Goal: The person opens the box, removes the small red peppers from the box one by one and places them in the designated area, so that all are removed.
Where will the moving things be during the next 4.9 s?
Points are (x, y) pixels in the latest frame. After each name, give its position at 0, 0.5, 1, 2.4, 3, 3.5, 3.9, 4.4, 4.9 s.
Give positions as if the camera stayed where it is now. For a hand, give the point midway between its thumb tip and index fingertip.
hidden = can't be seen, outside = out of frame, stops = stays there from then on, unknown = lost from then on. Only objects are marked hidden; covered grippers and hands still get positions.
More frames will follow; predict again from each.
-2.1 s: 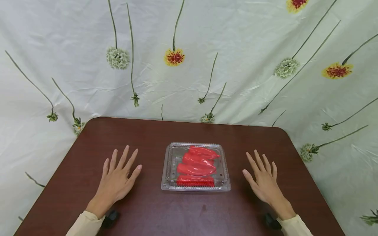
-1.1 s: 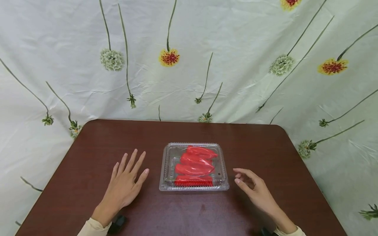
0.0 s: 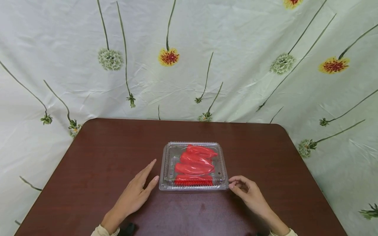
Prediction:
left hand: (150, 168) (154, 174) (155, 178) (161, 183) (159, 182) (156, 178) (156, 179) (157, 175) (156, 168)
right hand: (221, 183) (220, 185) (219, 184) (218, 183) (220, 182) (222, 180) (222, 181) (223, 177) (224, 171)

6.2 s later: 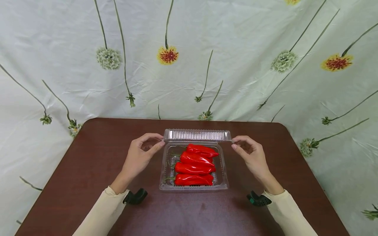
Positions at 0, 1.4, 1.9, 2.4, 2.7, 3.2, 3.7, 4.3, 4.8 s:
left hand: (157, 141) (159, 127) (159, 129) (158, 130) (157, 129) (158, 132) (159, 133) stops
right hand: (225, 143) (218, 128) (216, 130) (214, 131) (214, 130) (212, 132) (210, 134) (210, 136) (210, 138)

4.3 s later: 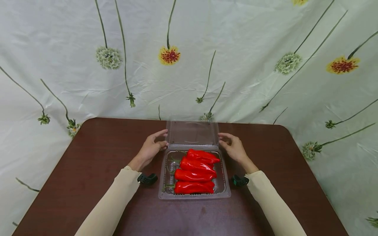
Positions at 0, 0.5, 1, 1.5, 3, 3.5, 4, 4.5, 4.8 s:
left hand: (160, 136) (160, 137) (160, 138) (156, 137) (159, 174) stops
right hand: (211, 138) (211, 139) (211, 140) (214, 139) (211, 142) (209, 143) (200, 153) (190, 162) (183, 166)

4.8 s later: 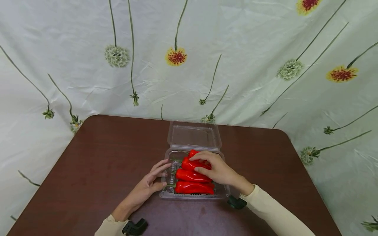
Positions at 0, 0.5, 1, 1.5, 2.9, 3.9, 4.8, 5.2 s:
small red pepper: (197, 165) (197, 165) (197, 165) (197, 166) (199, 167) (202, 167) (204, 168) (208, 165)
right hand: (186, 165) (183, 166) (183, 166) (184, 164) (186, 167) (191, 166) (189, 168) (195, 164)

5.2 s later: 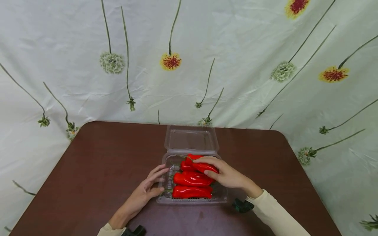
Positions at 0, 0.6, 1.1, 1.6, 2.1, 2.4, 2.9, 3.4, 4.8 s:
small red pepper: (206, 168) (222, 162) (232, 159) (237, 156) stops
right hand: (191, 168) (206, 157) (218, 150) (225, 147) (228, 147) (228, 150) stops

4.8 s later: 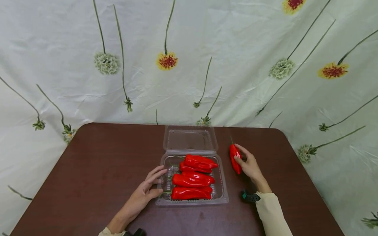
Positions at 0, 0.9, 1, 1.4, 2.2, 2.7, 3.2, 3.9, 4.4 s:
right hand: (226, 151) (229, 148) (228, 148) (216, 151) (191, 166) (180, 173) (178, 175) (176, 178) (176, 179)

